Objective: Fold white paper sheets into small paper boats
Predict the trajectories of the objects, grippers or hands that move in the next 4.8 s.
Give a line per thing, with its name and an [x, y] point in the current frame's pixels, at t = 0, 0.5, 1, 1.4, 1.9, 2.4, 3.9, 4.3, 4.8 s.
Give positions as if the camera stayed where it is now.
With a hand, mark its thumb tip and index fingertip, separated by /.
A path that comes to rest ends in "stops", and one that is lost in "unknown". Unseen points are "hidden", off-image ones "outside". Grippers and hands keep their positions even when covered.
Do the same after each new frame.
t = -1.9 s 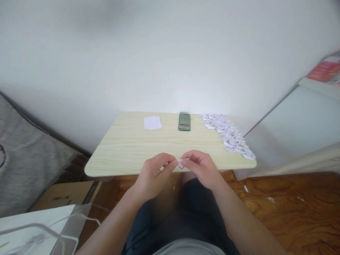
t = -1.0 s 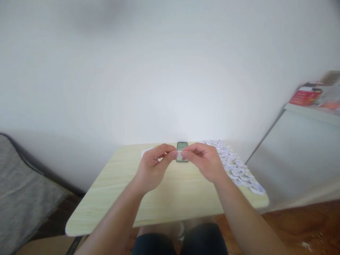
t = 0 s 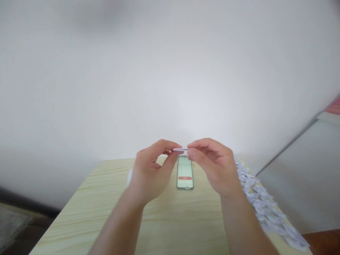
white paper boat: [182, 150] [183, 151] [184, 151] [188, 155] [187, 149] [187, 147] [182, 158] [182, 160] [183, 155]
left hand: [177, 152]/[180, 151] [177, 153]/[181, 150] [177, 153]/[179, 151] [179, 157]/[186, 152] [188, 154]/[184, 142] [190, 154]/[187, 145] [178, 161]/[181, 163] [178, 162]/[181, 166] [176, 152]/[177, 154]
right hand: [189, 152]/[189, 149] [190, 150]/[190, 145] [189, 151]/[190, 146] [191, 156]/[191, 148] [190, 149]/[191, 146] [190, 148]/[191, 150] [185, 161]/[181, 161] [186, 162]/[181, 163] [192, 152]/[192, 152]

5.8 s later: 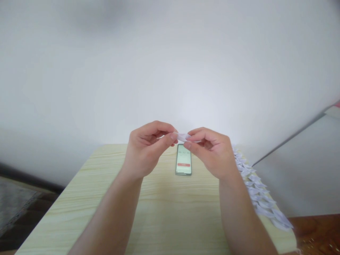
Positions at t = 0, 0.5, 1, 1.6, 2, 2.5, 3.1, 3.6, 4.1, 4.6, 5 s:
white paper boat: [183, 137] [187, 139] [187, 140] [187, 144] [184, 145] [182, 143] [197, 150] [218, 175] [227, 167] hidden hidden
white square paper sheet: hidden hidden hidden hidden hidden hidden hidden [140, 167] [140, 167] [142, 168] [154, 146]
left hand: [178, 136]/[177, 135] [184, 145]/[183, 142] [182, 141]/[180, 146] [180, 142]/[176, 153] [183, 150]/[182, 149] [177, 147]/[174, 154] [188, 150]/[189, 159] [190, 181]/[193, 171] [141, 172]/[142, 165] [135, 165]/[137, 161] [153, 145]/[153, 141]
right hand: [186, 144]/[187, 143] [187, 144]/[192, 139] [186, 142]/[188, 147] [186, 147]/[187, 152] [186, 149]/[188, 158] [190, 149]/[190, 149] [208, 152]/[208, 152] [220, 176]/[221, 179] [228, 166]/[230, 166] [172, 173]/[173, 174] [164, 144]/[163, 138]

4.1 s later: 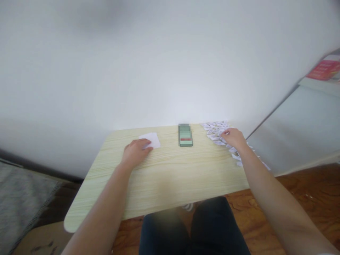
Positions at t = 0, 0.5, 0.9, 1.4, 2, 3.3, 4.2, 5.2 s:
white square paper sheet: [150, 140] [151, 141] [166, 104] [184, 91] [185, 94] [183, 92] [183, 97] [180, 92]
left hand: [151, 147]/[150, 142] [145, 142]/[145, 140] [161, 113]/[160, 112] [178, 109]/[179, 112] [178, 106]/[181, 112] [179, 103]/[177, 104] [175, 102]/[171, 105] [177, 102]/[175, 103]
right hand: [221, 135]/[222, 136] [177, 141]/[177, 142] [169, 111]/[168, 108] [190, 103]/[190, 108] [189, 109]/[189, 105] [187, 104]/[187, 108] [184, 106]/[190, 119] [184, 106]/[185, 111]

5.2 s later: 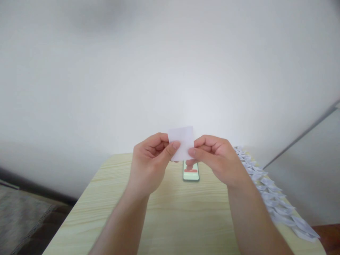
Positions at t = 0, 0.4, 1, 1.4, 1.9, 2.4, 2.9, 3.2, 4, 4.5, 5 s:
white square paper sheet: [182, 143] [186, 150] [184, 147] [192, 143] [184, 159] [183, 161] [183, 159] [187, 157] [196, 148] [190, 184] [190, 229]
left hand: [180, 142]/[178, 142] [179, 146]/[179, 140] [172, 148]/[179, 147] [180, 157]/[188, 155] [180, 151]/[179, 155] [178, 147]/[178, 154] [179, 148]/[177, 154] [181, 149]/[182, 156] [195, 152]/[184, 165] [187, 194]/[183, 209] [187, 246]/[189, 252]
right hand: [190, 149]/[190, 152] [194, 145]/[193, 141] [195, 146]/[191, 135] [198, 142]/[197, 143] [190, 152]/[189, 151] [188, 153]/[185, 153] [190, 150]/[187, 152] [193, 146]/[191, 150] [202, 136]/[200, 141] [197, 191]/[194, 171] [195, 241]/[192, 233]

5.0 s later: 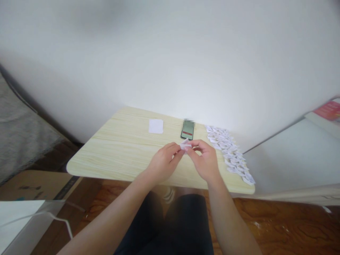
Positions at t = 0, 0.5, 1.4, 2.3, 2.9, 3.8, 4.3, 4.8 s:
white square paper sheet: [185, 145] [176, 163] [176, 164] [176, 163] [176, 163] [176, 169] [174, 173] [175, 174]
left hand: [181, 152]/[181, 157] [172, 161]/[177, 158] [170, 172]/[176, 171] [169, 172]/[175, 171] [171, 173]/[176, 171] [172, 184]/[179, 177] [173, 190]/[179, 182] [167, 185]/[174, 182]
right hand: [188, 147]/[186, 145] [181, 171]/[176, 171] [183, 171]/[181, 171] [180, 167]/[182, 170] [181, 167]/[183, 170] [183, 171]/[182, 171] [179, 175]/[180, 172] [179, 176]/[177, 176]

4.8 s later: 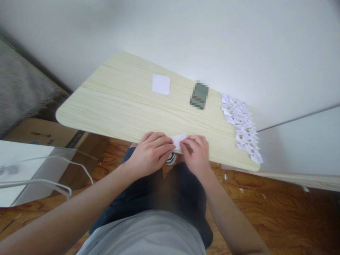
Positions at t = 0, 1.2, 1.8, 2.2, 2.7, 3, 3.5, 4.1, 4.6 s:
left hand: [170, 151]/[177, 149] [176, 142]/[173, 142] [175, 142]/[173, 142] [172, 139]/[175, 141] [170, 151]/[176, 150] [175, 158]/[182, 153] [173, 152]/[175, 150] stops
right hand: [182, 144]/[181, 143] [181, 145]/[180, 145] [179, 145]/[180, 145] [180, 145]/[180, 144] [182, 141]/[181, 140] [181, 138]/[183, 134] [182, 147]/[180, 146] [182, 154]/[181, 149] [183, 152]/[180, 149]

